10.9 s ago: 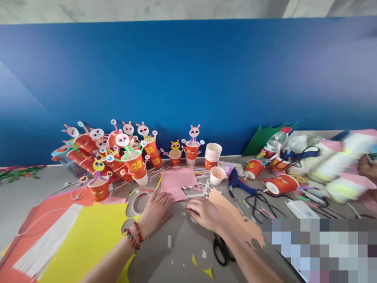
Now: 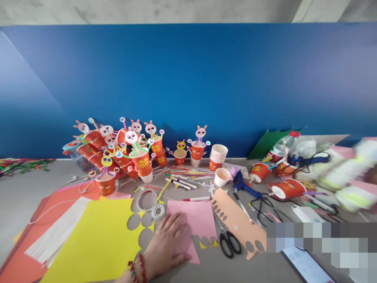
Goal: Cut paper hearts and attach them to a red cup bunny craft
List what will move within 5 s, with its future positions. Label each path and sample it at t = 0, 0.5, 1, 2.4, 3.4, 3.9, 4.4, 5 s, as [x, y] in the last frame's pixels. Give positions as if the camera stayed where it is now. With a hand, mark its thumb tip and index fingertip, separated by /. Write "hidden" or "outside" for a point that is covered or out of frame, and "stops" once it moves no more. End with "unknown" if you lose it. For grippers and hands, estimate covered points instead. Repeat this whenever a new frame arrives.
pink paper sheet: [190, 226] [190, 226] [190, 226] [162, 196] [165, 197] [156, 194] stops
small paper scraps: [207, 244] [207, 244] [207, 244] [188, 228] [186, 232] [166, 228] stops
left hand: [189, 260]/[189, 226] [190, 261]/[189, 227] [191, 260]/[189, 226] [153, 219]/[157, 210] [150, 218]/[154, 210] [144, 215]/[148, 205] [144, 216]/[148, 205] [141, 214]/[145, 205]

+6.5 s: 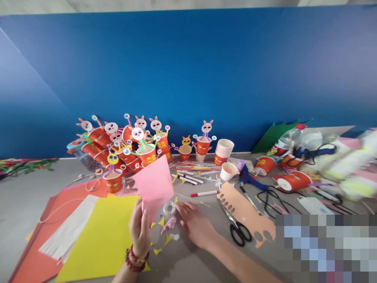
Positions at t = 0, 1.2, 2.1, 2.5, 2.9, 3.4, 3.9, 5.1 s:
pink paper sheet: [154, 186] [159, 188] [167, 189] [196, 223] [197, 232] [196, 210] stops
small paper scraps: [167, 230] [165, 225] [159, 227] stops
left hand: [146, 210]/[148, 201] [149, 211]/[151, 201] [154, 213]/[156, 202] [182, 246]/[189, 227] [182, 257]/[191, 241] [186, 233]/[193, 221] [193, 237]/[199, 218] [205, 253]/[207, 226]
right hand: [184, 223]/[173, 206] [170, 234]/[167, 216] [150, 254]/[154, 217] [229, 232]/[219, 229] [224, 236]/[215, 233] [214, 220]/[206, 208] [224, 213]/[215, 206] [229, 148]/[229, 152]

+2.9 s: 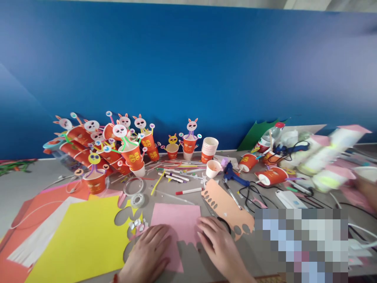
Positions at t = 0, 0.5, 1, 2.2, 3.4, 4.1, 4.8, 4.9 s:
pink paper sheet: [176, 228] [177, 206] stops
red paper cup with gold print: hidden hidden hidden [208, 145] [180, 211] [175, 209] [172, 210] [174, 213]
left hand: [163, 254]/[172, 238] [168, 231]/[176, 218] [175, 234]/[182, 215] [186, 248]/[190, 223] [183, 211]/[181, 193] [172, 197]/[184, 204] [168, 203]/[181, 207] [168, 207]/[183, 210]
right hand: [204, 231]/[196, 228] [196, 216]/[189, 205] [205, 209]/[197, 203] [213, 146]/[214, 149] [188, 197]/[191, 205] [219, 220]/[216, 217] [222, 227]/[216, 220] [220, 228]/[215, 220]

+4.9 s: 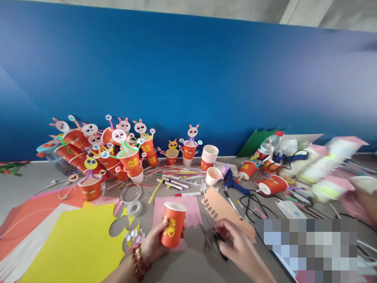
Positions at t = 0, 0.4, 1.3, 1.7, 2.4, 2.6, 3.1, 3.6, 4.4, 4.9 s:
red paper cup with gold print: [173, 224] [169, 225] [169, 225] [174, 239] [173, 216] [170, 215] [161, 203] [163, 206] stops
black-handled scissors: [217, 237] [189, 222] [196, 216] [197, 219] [199, 226] [198, 229] [190, 251] [186, 244] stops
left hand: [168, 218]/[182, 221] [161, 221]/[177, 222] [162, 225]/[178, 210] [161, 232]/[184, 234] [180, 226]/[173, 202] [170, 212]/[173, 206] [157, 199]/[167, 201] [162, 200]/[174, 205] stops
right hand: [221, 241]/[215, 232] [193, 222]/[191, 223] [191, 210]/[196, 225] unknown

